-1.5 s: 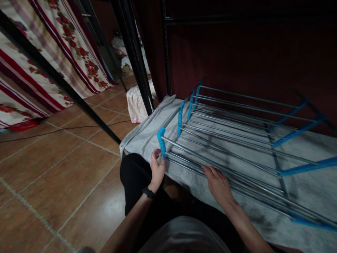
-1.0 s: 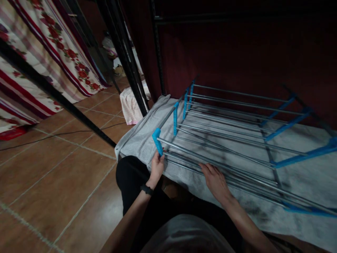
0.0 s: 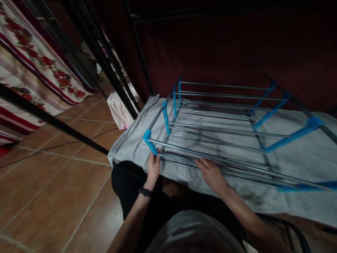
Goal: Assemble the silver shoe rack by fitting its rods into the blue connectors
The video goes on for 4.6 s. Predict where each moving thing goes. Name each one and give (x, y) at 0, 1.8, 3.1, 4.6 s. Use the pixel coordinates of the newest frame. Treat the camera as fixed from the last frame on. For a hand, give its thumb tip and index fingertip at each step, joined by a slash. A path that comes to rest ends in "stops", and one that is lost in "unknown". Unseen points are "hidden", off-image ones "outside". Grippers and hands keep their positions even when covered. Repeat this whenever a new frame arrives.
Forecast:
left hand: (160, 155)/(160, 152) (162, 162)/(161, 158) stops
right hand: (204, 167)/(194, 161) (206, 177)/(201, 169) (203, 171)/(198, 167) (201, 169)/(198, 166)

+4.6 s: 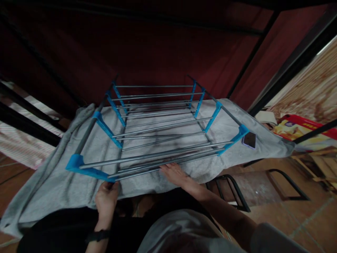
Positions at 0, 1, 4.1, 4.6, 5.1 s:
silver metal rod: hidden hidden (183, 176) (183, 167) (178, 165)
left hand: (116, 183)/(115, 184) (113, 181)/(111, 177) (94, 182)/(92, 175) (95, 180)/(91, 172) (97, 179)/(94, 172)
right hand: (162, 170)/(159, 169) (169, 175)/(159, 172) (203, 181)/(198, 181) (175, 170)/(181, 169) (174, 167)/(180, 166)

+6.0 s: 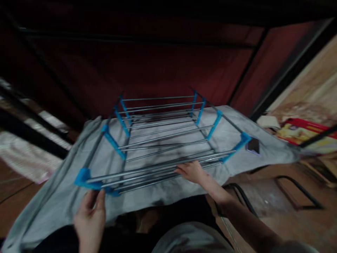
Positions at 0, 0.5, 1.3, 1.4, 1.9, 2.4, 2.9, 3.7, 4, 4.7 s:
silver metal rod: (171, 170) (172, 168) (176, 162) stops
right hand: (175, 170)/(180, 171) (172, 169)/(176, 168) (209, 167)/(206, 157) (212, 163)/(210, 154) (213, 163)/(211, 152) (232, 160)/(238, 152) (231, 152)/(228, 148) (230, 152)/(226, 152) stops

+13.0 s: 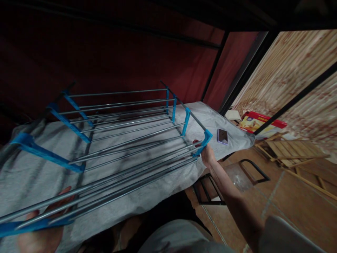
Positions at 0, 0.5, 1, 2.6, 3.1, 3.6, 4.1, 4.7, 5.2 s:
right hand: (204, 140)/(198, 145) (205, 139)/(197, 143) (207, 144)/(198, 142) (203, 146)/(194, 148) (201, 147)/(192, 147) (201, 150)/(191, 148) (196, 155)/(192, 152) stops

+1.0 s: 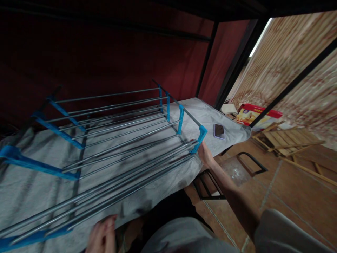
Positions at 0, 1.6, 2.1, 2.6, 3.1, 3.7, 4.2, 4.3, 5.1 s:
right hand: (202, 141)/(193, 140) (199, 143)/(191, 146) (197, 144)/(188, 145) (197, 147)/(187, 146) (192, 153)/(189, 150) (192, 154)/(188, 152) stops

